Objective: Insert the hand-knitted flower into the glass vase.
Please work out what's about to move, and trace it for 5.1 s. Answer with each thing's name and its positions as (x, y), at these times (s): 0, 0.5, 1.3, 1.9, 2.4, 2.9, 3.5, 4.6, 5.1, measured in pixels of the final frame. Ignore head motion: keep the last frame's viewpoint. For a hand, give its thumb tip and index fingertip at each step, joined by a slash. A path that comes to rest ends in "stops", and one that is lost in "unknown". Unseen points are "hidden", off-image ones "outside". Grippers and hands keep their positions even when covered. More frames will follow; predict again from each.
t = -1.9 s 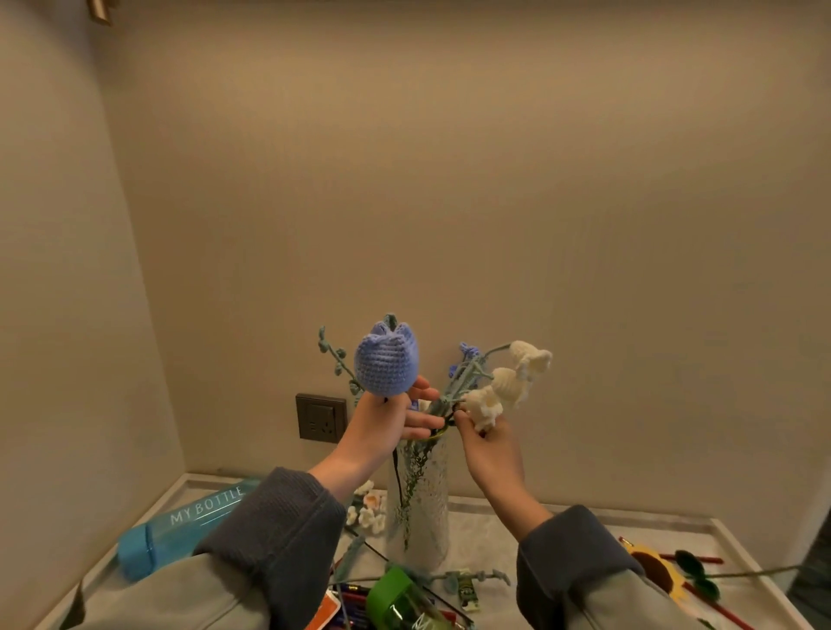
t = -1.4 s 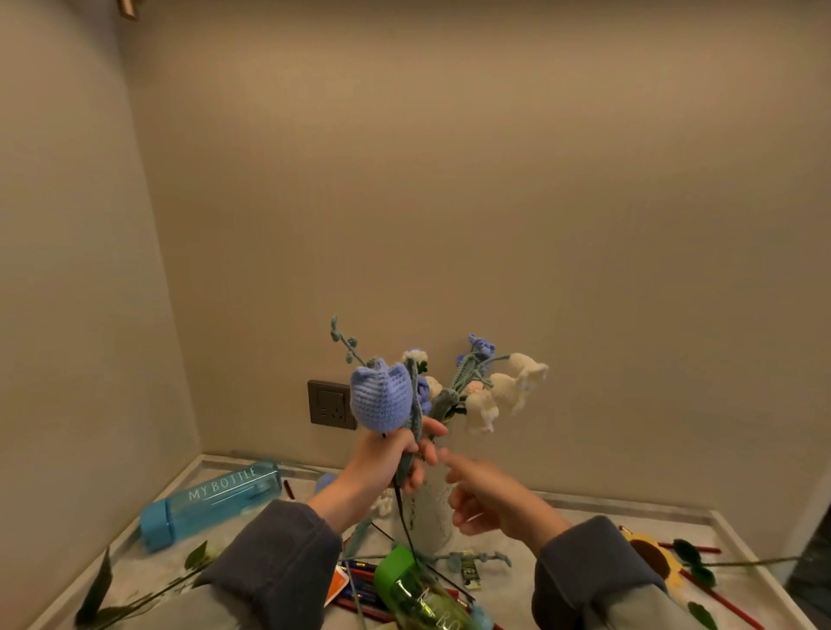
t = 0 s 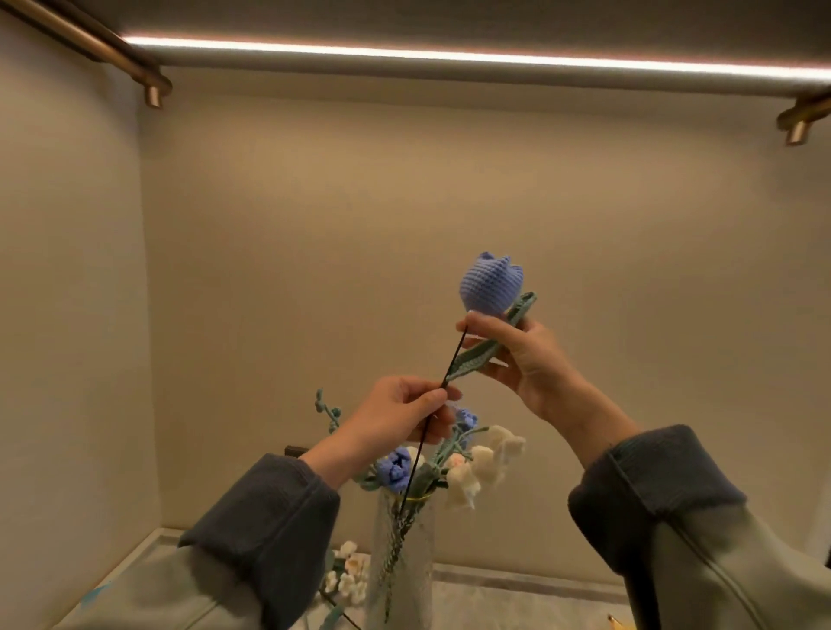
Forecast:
blue knitted tulip: (490, 288) (526, 263) (537, 297) (554, 291) (475, 345) (478, 409) (486, 408) stops
white knitted lily of the valley: (483, 462) (483, 462) (466, 475) (424, 465) (423, 468) (438, 478) (447, 476) stops
blue knitted rose: hidden hidden hidden hidden hidden hidden hidden (290, 580) (251, 475)
small white knitted daisy: hidden hidden hidden hidden hidden hidden hidden outside (288, 551)
left hand: (443, 392)/(459, 398) (468, 362)/(472, 355) (441, 464)/(453, 476) (415, 450)/(416, 457) (414, 448)/(416, 464) (406, 459)/(428, 468) (340, 517)/(371, 497) (304, 629)/outside (290, 532)/(296, 534)
right hand: (464, 319)/(470, 312) (486, 320)/(487, 315) (501, 343)/(505, 339) (510, 333)/(513, 332) (455, 396)/(457, 397) (444, 455)/(443, 459) (469, 548)/(458, 546) outside/(336, 622) (302, 539)/(297, 546)

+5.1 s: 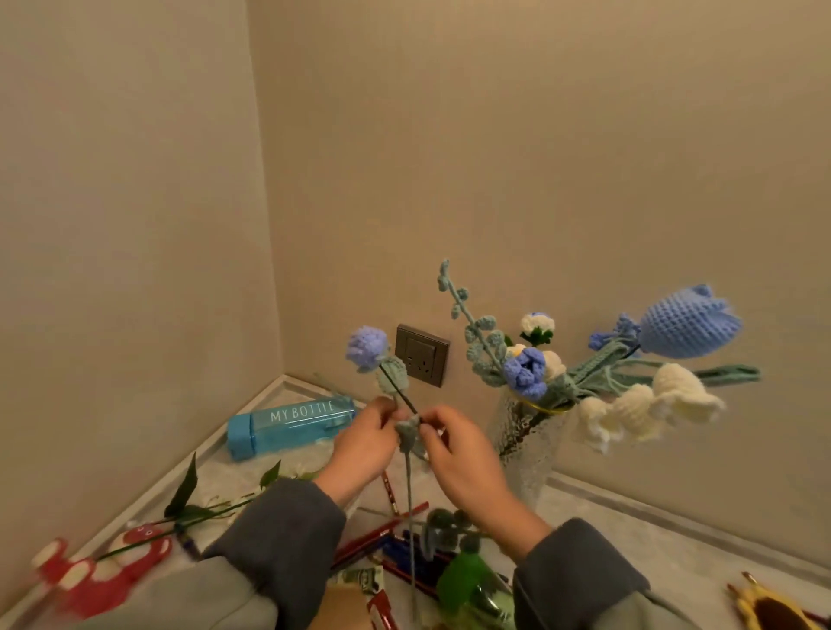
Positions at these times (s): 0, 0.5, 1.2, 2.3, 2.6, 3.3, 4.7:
blue knitted rose: (369, 349) (470, 283) (743, 176) (627, 243) (627, 253) (605, 292) (582, 314)
small white knitted daisy: (404, 430) (381, 345) (481, 217) (535, 212) (548, 253) (570, 314) (557, 345)
left hand: (406, 413)/(411, 416) (405, 385)/(414, 379) (498, 267)/(510, 267) (529, 251)/(537, 225) (535, 286)/(546, 266) (556, 333)/(559, 330) (389, 415)/(406, 399)
right hand: (420, 424)/(415, 429) (454, 415)/(440, 391) (633, 309)/(618, 297) (564, 357)/(568, 361) (567, 339)/(569, 338) (554, 350)/(548, 351) (469, 434)/(442, 431)

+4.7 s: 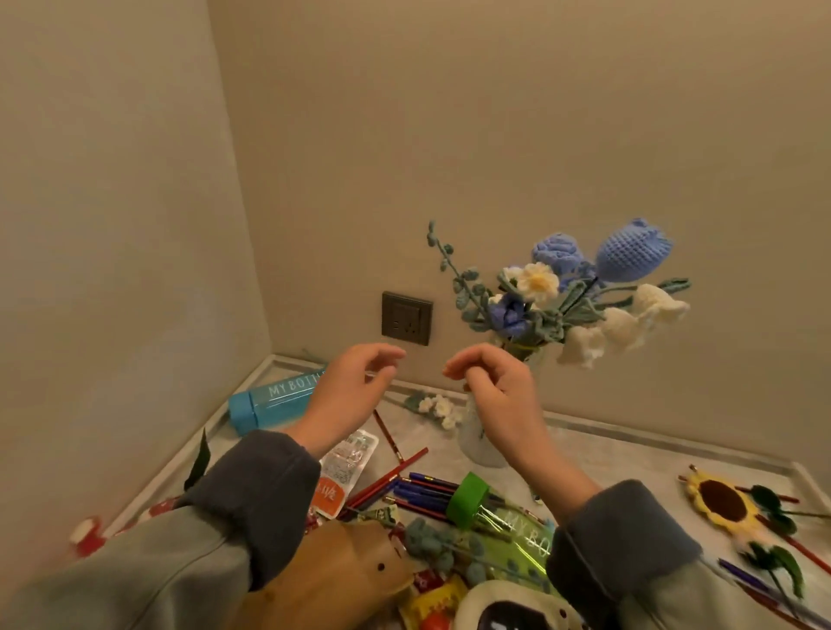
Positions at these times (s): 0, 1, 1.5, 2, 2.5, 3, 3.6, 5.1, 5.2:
white and pink knitted blossom sprig: (436, 409) (447, 408) (450, 403) (481, 390) (473, 426) (482, 445) (603, 405) (613, 262) (584, 219)
green knitted eucalyptus sprig: (454, 551) (454, 551) (454, 551) (454, 551) (450, 551) (436, 511) (541, 467) (699, 309) (719, 277)
left hand: (394, 365)/(407, 350) (323, 420)/(328, 407) (337, 376)/(342, 351) (371, 365)/(377, 368) (384, 428)/(389, 443) (394, 449)/(400, 463) (497, 445)/(496, 451) (521, 379)/(547, 389) (504, 344)/(533, 349)
right hand: (470, 370)/(447, 369) (385, 403)/(390, 388) (391, 371)/(384, 370) (390, 364)/(380, 362) (415, 520)/(418, 510) (431, 510)/(426, 503) (529, 482)/(541, 460) (625, 379)/(621, 366) (647, 334)/(649, 327)

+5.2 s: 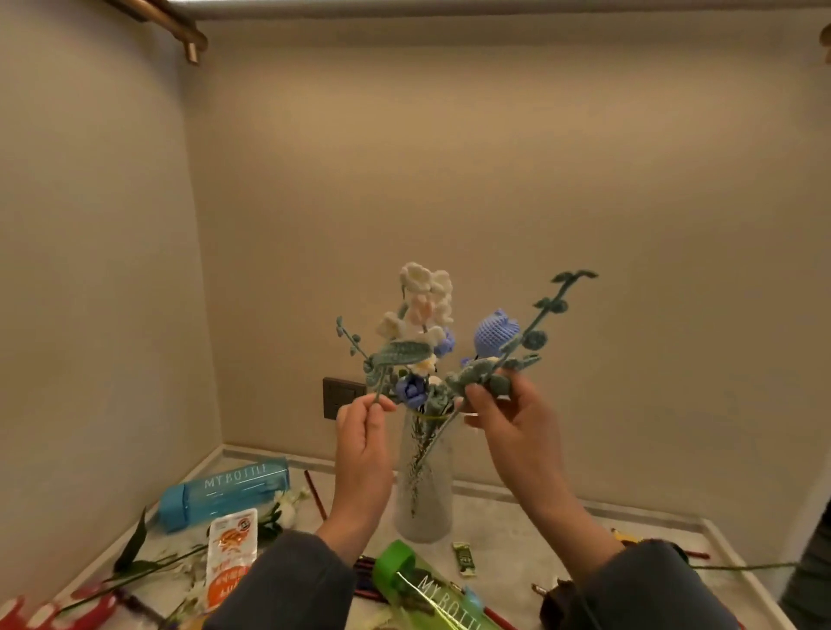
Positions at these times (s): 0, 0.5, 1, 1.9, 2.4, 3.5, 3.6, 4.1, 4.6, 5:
white and pink knitted blossom sprig: (418, 313) (367, 268) (372, 285) (365, 392) (384, 403) (405, 396) stops
green knitted eucalyptus sprig: (517, 347) (497, 339) (498, 335) (478, 370) (467, 393) (457, 384) stops
pink knitted rose: (670, 608) (670, 608) (670, 608) (670, 608) (670, 608) (670, 608) (670, 608) (662, 615) (635, 515) (619, 454)
left hand: (378, 406)/(400, 408) (390, 338)/(404, 332) (404, 334)/(418, 331) (419, 386)/(427, 384) (423, 412)/(410, 406) (648, 599)/(623, 553) (671, 625)/(648, 581) outside (680, 576)/(691, 583) (653, 497)/(662, 493)
right hand: (470, 390)/(469, 384) (464, 365)/(462, 364) (465, 360)/(463, 361) (455, 391)/(459, 401) (446, 412)/(454, 436) (661, 618)/(650, 611) outside outside (681, 600)/(682, 590) (674, 548)/(679, 543)

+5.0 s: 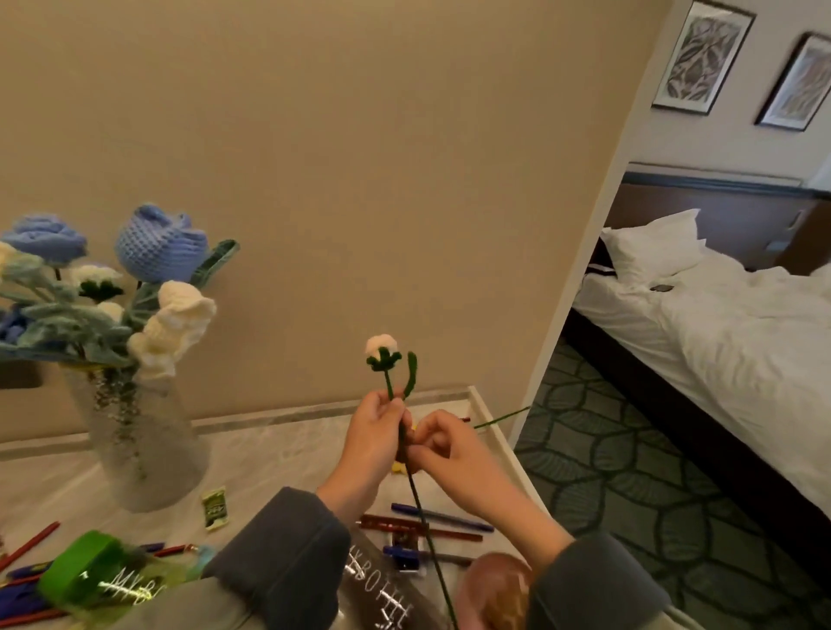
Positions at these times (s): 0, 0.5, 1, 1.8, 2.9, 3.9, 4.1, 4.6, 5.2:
pink knitted rose: (383, 353) (395, 353) (344, 348) outside outside outside outside outside outside
knitted sunflower: (402, 450) (403, 449) (340, 377) outside outside outside outside outside outside
textured glass vase: (138, 435) (138, 435) (138, 435) (138, 435) (138, 435) (127, 455) (121, 458) (119, 464) (108, 468)
left hand: (396, 399)/(407, 392) (388, 387)/(405, 393) (352, 400)/(359, 405) (14, 582)/(57, 593) outside outside outside outside outside
right hand: (408, 450)/(413, 443) (449, 434)/(440, 418) (400, 400)/(390, 408) (106, 550)/(97, 586) (36, 441)/(90, 425) (59, 418)/(110, 378) (60, 425)/(97, 384) (58, 423)/(94, 373) (35, 423)/(100, 357)

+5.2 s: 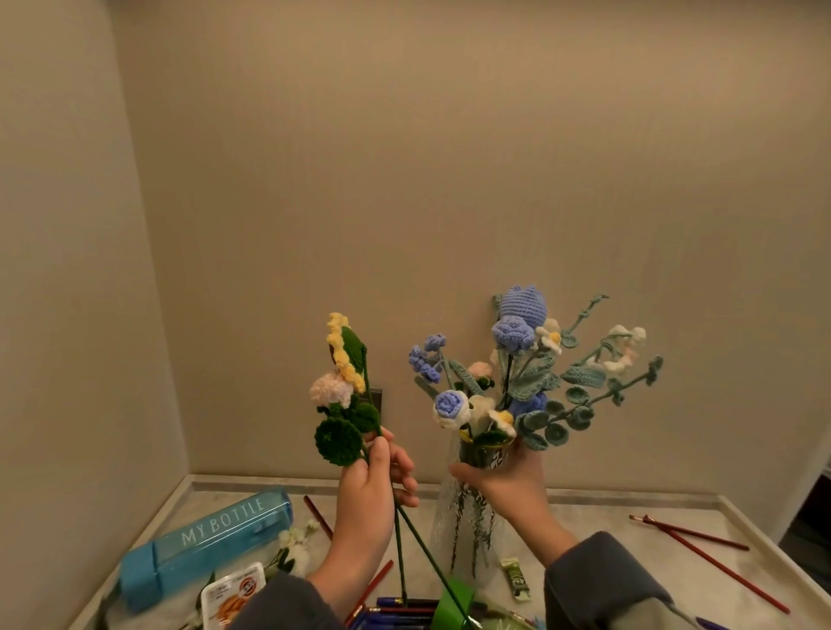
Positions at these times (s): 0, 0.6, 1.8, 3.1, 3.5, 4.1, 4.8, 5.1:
pink knitted rose: (331, 392) (356, 383) (555, 223) (518, 328) (506, 353) (496, 363) (504, 358) (514, 352)
knitted sunflower: (345, 352) (361, 331) (376, 177) (405, 247) (412, 259) (399, 271) (417, 280) (442, 279)
left hand: (380, 435)/(398, 441) (387, 437)/(395, 401) (403, 288)/(427, 271) (432, 333)/(443, 334) (444, 345)/(461, 341) (443, 351)/(459, 349) (456, 358)/(472, 355) (467, 363)/(484, 360)
right hand: (448, 468)/(485, 421) (491, 514)/(514, 465) (518, 330)/(523, 324) (494, 391)/(506, 401) (491, 414)/(496, 411) (478, 406)/(486, 391) (481, 388)/(481, 380) (489, 382)/(487, 382)

